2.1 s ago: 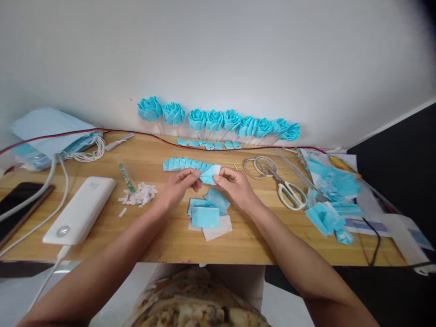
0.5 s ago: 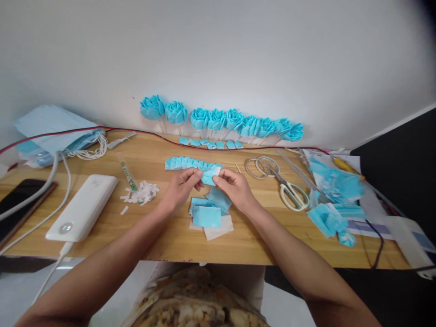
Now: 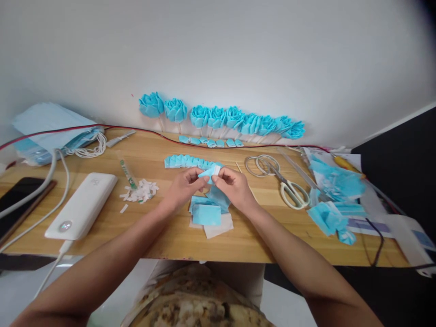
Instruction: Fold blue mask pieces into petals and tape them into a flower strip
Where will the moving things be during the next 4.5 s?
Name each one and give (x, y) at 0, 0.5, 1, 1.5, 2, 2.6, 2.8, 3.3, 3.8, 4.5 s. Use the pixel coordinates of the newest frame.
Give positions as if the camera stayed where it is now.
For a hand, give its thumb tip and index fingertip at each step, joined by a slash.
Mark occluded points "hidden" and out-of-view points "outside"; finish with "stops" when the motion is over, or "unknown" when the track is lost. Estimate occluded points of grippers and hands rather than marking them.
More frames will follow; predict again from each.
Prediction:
right hand: (211, 177)/(222, 185) (215, 173)/(213, 173) (214, 174)/(211, 169) (212, 176)/(215, 175) (217, 177)/(211, 176) (214, 177)/(214, 176) (217, 176)/(212, 177) (218, 177)/(207, 176) (217, 177)/(205, 177) (210, 183)/(214, 186)

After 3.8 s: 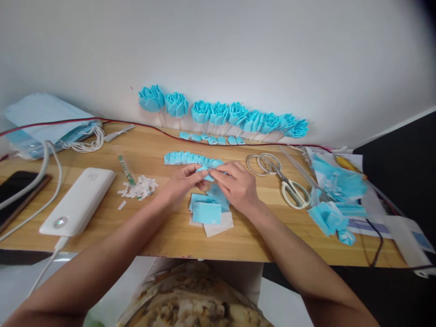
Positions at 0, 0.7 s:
right hand: (219, 175)/(206, 175) (211, 181)/(215, 184)

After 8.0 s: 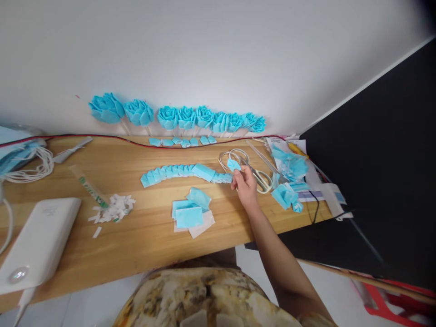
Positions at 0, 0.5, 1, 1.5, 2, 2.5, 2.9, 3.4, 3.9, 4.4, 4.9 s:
folded blue mask petal: (234, 165) (236, 165) (235, 168) (231, 170) (229, 170) (232, 169) (229, 176) (224, 185) (197, 169) (195, 178) (193, 180)
thin white tape roll: (228, 161) (228, 161) (228, 161) (228, 161) (228, 161) (228, 161) (228, 161) (228, 161) (228, 161) (221, 168) (204, 176)
strip of blue petals: (191, 170) (191, 170) (191, 170) (198, 176) (190, 175) (190, 169) (176, 171) stops
right hand: (235, 171)/(236, 173) (237, 170)/(237, 173) (237, 172)/(237, 174) (234, 174)/(234, 176) (232, 175)/(231, 176) (234, 173)/(234, 177) (233, 181)/(233, 185) (225, 190)/(226, 195) (242, 174)/(234, 168) (240, 166)/(237, 173) (230, 176)/(213, 172)

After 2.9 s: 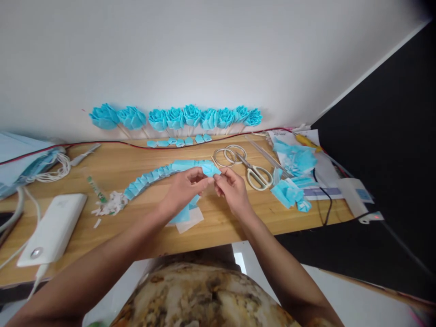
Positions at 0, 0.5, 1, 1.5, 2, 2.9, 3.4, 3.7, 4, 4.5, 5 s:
folded blue mask petal: (211, 170) (206, 179) (177, 164) (173, 172) (167, 173) (175, 186) (179, 190) (172, 185) (174, 185) (175, 186) (177, 189)
thin white tape roll: (223, 158) (223, 158) (223, 158) (208, 164) (188, 171) (197, 176) (195, 182) (195, 177) (193, 177) (191, 175) (191, 181)
left hand: (215, 179)/(206, 187) (209, 186)/(204, 190) (181, 169)/(177, 175) (178, 175)/(171, 179) (169, 175)/(167, 180) (179, 188)/(177, 191) (181, 193)/(175, 196) (175, 189)/(173, 191) (177, 191)/(172, 192) (179, 188)/(177, 190) (180, 191)/(176, 193)
right hand: (215, 175)/(217, 180) (208, 184)/(210, 190) (233, 170)/(225, 163) (218, 159)/(218, 166) (202, 168)/(190, 166) (209, 169)/(202, 176) (200, 179)/(197, 189) (206, 174)/(199, 182) (204, 175)/(198, 185) (201, 169)/(196, 180) (195, 176)/(192, 188)

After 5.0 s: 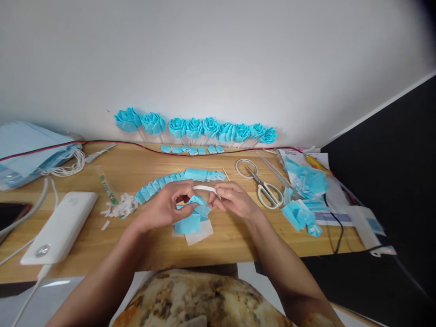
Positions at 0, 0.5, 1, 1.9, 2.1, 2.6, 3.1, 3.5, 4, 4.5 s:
folded blue mask petal: (194, 201) (190, 191) (196, 197) (192, 195) (194, 194) (196, 200) (195, 199) (194, 198) (197, 210) (181, 192)
thin white tape roll: (204, 192) (205, 188) (206, 190) (206, 184) (206, 183) (204, 190) (203, 190) (201, 190) (203, 202) (197, 201)
left hand: (197, 203)/(192, 205) (195, 196)/(186, 197) (198, 201)/(193, 202) (197, 197)/(191, 199) (198, 198)/(189, 200) (197, 203)/(195, 205) unknown
right hand: (215, 190)/(209, 201) (220, 189)/(210, 198) (218, 192)/(207, 199) (223, 189)/(212, 193) (223, 190)/(212, 195) (215, 191)/(208, 201) (217, 191)/(208, 201) (214, 195)/(203, 199) (210, 203)/(209, 213) (211, 212)/(188, 198)

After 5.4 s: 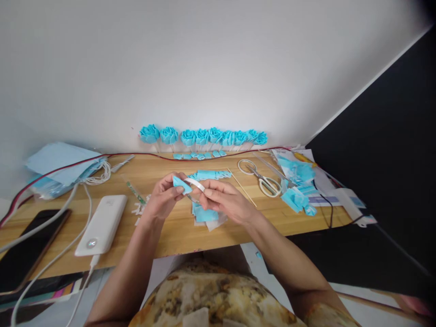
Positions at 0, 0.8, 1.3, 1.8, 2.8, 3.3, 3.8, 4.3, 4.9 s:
folded blue mask petal: (181, 184) (179, 186) (180, 187) (186, 191) (208, 191) (209, 185) (202, 177) (189, 172) (203, 180)
thin white tape roll: (195, 187) (193, 186) (195, 185) (203, 184) (209, 175) (210, 172) (209, 167) (205, 168) (201, 166)
white-handled scissors: (263, 181) (263, 181) (263, 181) (263, 181) (263, 181) (263, 181) (264, 182) (259, 180) (248, 176)
left hand: (185, 188)/(180, 187) (183, 189)/(178, 190) (184, 189)/(180, 190) (191, 195)/(187, 198) (210, 190)/(210, 196) (207, 187)/(206, 195) (202, 180)/(199, 182) (194, 173)/(190, 178) (200, 182)/(203, 183)
right hand: (203, 190)/(194, 195) (203, 185)/(202, 192) (209, 188)/(202, 192) (214, 183)/(201, 174) (221, 180)/(214, 184) (235, 169)/(229, 175) (266, 184)/(265, 182) (255, 187)/(252, 171) (246, 185)/(240, 167)

